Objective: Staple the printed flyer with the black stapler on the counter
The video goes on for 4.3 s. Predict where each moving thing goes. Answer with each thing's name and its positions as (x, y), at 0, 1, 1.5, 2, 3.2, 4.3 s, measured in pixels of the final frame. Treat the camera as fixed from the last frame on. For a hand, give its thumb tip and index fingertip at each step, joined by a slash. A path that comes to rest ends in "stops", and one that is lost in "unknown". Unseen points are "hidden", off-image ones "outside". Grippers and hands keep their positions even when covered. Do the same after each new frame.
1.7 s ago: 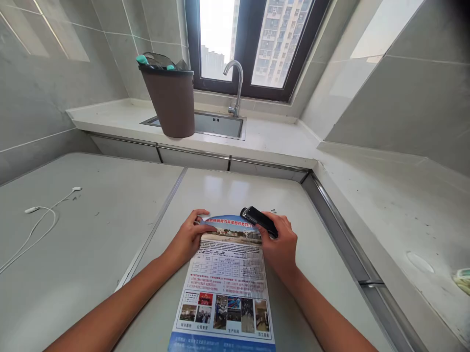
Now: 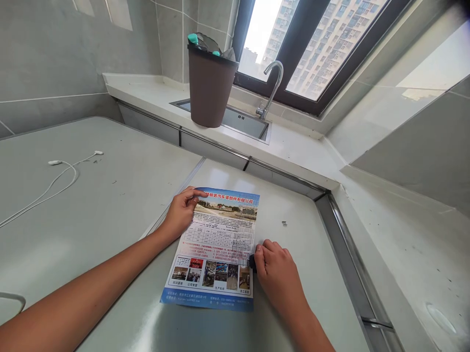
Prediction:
black stapler: (253, 262) (250, 260) (256, 269) (302, 283) (283, 282) (283, 282)
printed flyer: (217, 245) (216, 247) (212, 256) (221, 253) (267, 279) (181, 241)
pair of short staple strips: (284, 223) (284, 223) (284, 223) (284, 223) (284, 223) (201, 193)
left hand: (200, 197)/(208, 197) (198, 199)/(208, 197) (198, 203)/(210, 201) (205, 214)/(216, 211) (131, 219)/(136, 202) (129, 219)/(136, 203)
right hand: (258, 247)/(259, 263) (255, 248)/(255, 257) (261, 259)/(257, 260) (299, 290)/(305, 275) (312, 248)/(302, 244) (205, 211)/(213, 196)

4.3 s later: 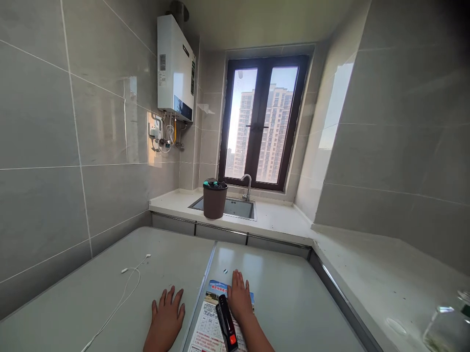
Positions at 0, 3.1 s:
black stapler: (226, 323) (246, 322)
printed flyer: (217, 325) (245, 310)
left hand: (180, 305)/(181, 291) (227, 350)/(227, 316)
right hand: (231, 287)/(233, 272) (266, 334)/(263, 329)

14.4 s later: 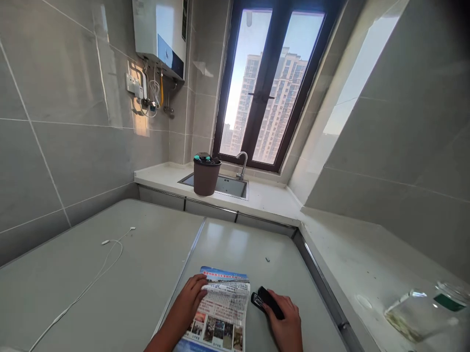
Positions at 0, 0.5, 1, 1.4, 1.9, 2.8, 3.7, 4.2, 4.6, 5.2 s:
black stapler: (267, 303) (258, 313) (245, 309) (240, 308) (238, 309) (237, 311) (250, 310) (277, 310) (209, 279) (273, 305)
printed flyer: (219, 309) (218, 308) (217, 311) (217, 309) (218, 309) (216, 310) (216, 309) (216, 307) (208, 308) (267, 321)
left hand: (205, 290)/(210, 287) (203, 287)/(207, 284) (204, 287)/(208, 283) (204, 287)/(208, 283) (204, 288)/(208, 283) (203, 289)/(208, 284) (202, 289)/(206, 281) (201, 290)/(207, 282) (194, 280)/(198, 279) (192, 281)/(198, 283)
right hand: (264, 304)/(267, 293) (257, 315)/(255, 302) (257, 317)/(248, 301) (258, 320)/(246, 304) (257, 320)/(245, 304) (256, 320)/(245, 305) (262, 329)/(240, 306) (289, 320)/(288, 304) (220, 293)/(215, 275) (277, 312)/(277, 300)

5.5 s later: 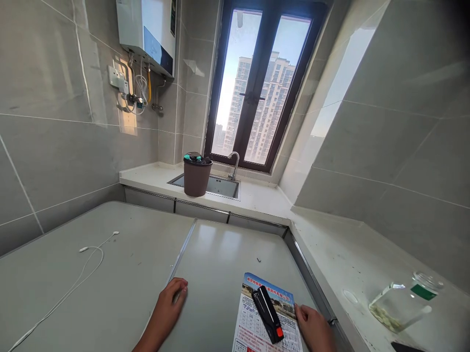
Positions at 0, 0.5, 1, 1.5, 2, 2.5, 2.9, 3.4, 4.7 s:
black stapler: (267, 313) (267, 313) (267, 313) (267, 313) (267, 313) (267, 313) (195, 293) (216, 291) (215, 303)
printed flyer: (264, 323) (264, 323) (248, 312) (191, 308) (192, 316) (192, 316) (192, 316) (213, 320) (222, 324)
left hand: (187, 286)/(187, 296) (187, 289)/(184, 310) (187, 286)/(184, 308) (170, 278)/(169, 298) (172, 278)/(169, 297) (172, 279)/(169, 298) (177, 282)/(173, 302) (180, 283)/(177, 302) (197, 313)/(205, 297)
right hand: (293, 303)/(299, 322) (272, 291)/(271, 299) (244, 270)/(243, 257) (207, 264)/(201, 247) (272, 288)/(273, 296) (278, 294)/(279, 303) (203, 295)/(207, 287) (221, 298)/(219, 291) (238, 304)/(235, 314)

